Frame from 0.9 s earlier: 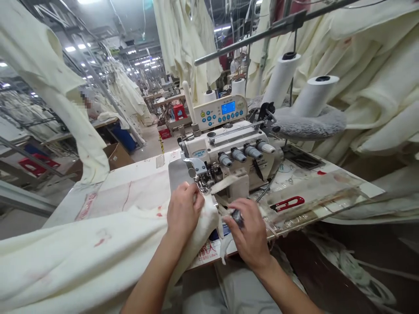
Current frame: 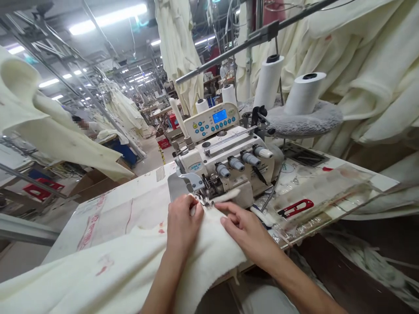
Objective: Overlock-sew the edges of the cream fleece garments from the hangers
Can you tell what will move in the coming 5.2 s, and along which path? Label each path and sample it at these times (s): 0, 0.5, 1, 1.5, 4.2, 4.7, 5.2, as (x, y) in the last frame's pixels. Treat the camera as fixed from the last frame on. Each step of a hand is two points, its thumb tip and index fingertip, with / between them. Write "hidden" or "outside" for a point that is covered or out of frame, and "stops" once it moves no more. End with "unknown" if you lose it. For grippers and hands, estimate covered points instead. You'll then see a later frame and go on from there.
cream fleece garment: (115, 269) (111, 283) (108, 296) (113, 296) (124, 247) (124, 247) hidden
left hand: (196, 204)/(197, 210) (220, 271)/(226, 254) (221, 276)/(227, 262) (225, 283)/(234, 266) unknown
right hand: (222, 218)/(215, 208) (228, 262)/(228, 265) (232, 269)/(242, 289) (244, 258)/(227, 244) unknown

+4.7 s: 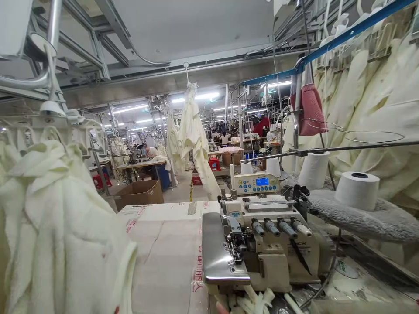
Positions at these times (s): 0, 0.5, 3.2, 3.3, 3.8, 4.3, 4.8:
cream fleece garment: hidden outside hidden outside outside (117, 290) (135, 297)

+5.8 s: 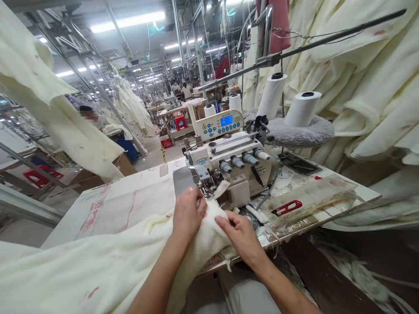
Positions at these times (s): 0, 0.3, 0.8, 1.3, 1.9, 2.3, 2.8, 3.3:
cream fleece garment: (105, 270) (109, 265) (129, 249) (126, 268) (122, 276) (118, 279) (117, 271) (124, 266)
left hand: (199, 199)/(200, 204) (199, 199)/(201, 203) (198, 195)/(199, 197) (214, 248)/(222, 241) (218, 256)/(224, 243) (219, 249)/(226, 248) (195, 191)/(194, 192) (189, 176)/(186, 175)
right hand: (215, 215)/(221, 230) (225, 218)/(216, 205) (224, 209)/(220, 199) (223, 242)/(225, 246) (226, 249)/(235, 266) (240, 240)/(229, 235) (236, 228)/(227, 229) (221, 203)/(217, 203)

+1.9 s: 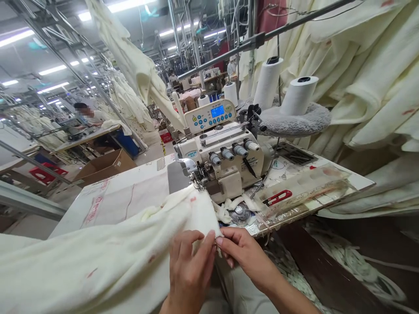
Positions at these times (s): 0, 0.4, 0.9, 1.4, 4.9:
cream fleece garment: (111, 262) (107, 265) (110, 258) (118, 253) hidden
left hand: (205, 243)/(211, 232) (205, 237)/(211, 236) (188, 184)/(187, 184) (183, 169)/(180, 168) (105, 212)/(109, 200)
right hand: (213, 237)/(221, 252) (227, 229)/(216, 224) (225, 217)/(215, 219) (211, 194)/(208, 194) (224, 281)/(211, 265)

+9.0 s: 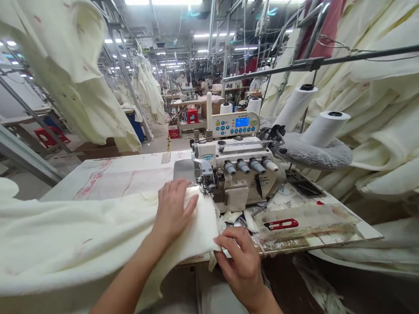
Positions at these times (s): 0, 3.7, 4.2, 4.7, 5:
cream fleece garment: hidden hidden outside (71, 242) (73, 239)

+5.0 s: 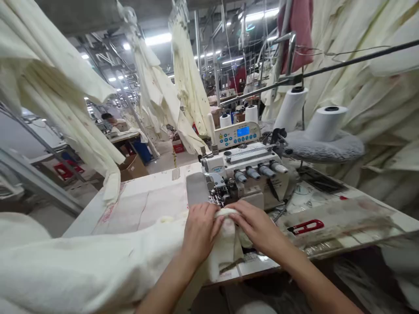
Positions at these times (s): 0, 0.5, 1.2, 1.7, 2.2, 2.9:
cream fleece garment: (108, 266) (125, 259) (125, 268) (137, 257) (142, 248) (139, 264)
left hand: (223, 217)/(221, 215) (213, 209)/(216, 212) (214, 207)/(213, 209) (213, 206)/(213, 210) (216, 208)/(214, 213) (220, 254)/(229, 248)
right hand: (231, 213)/(224, 213) (231, 204)/(233, 212) (241, 225)/(245, 216) (224, 226)/(230, 241) (236, 225)/(227, 211) (236, 254)/(239, 263)

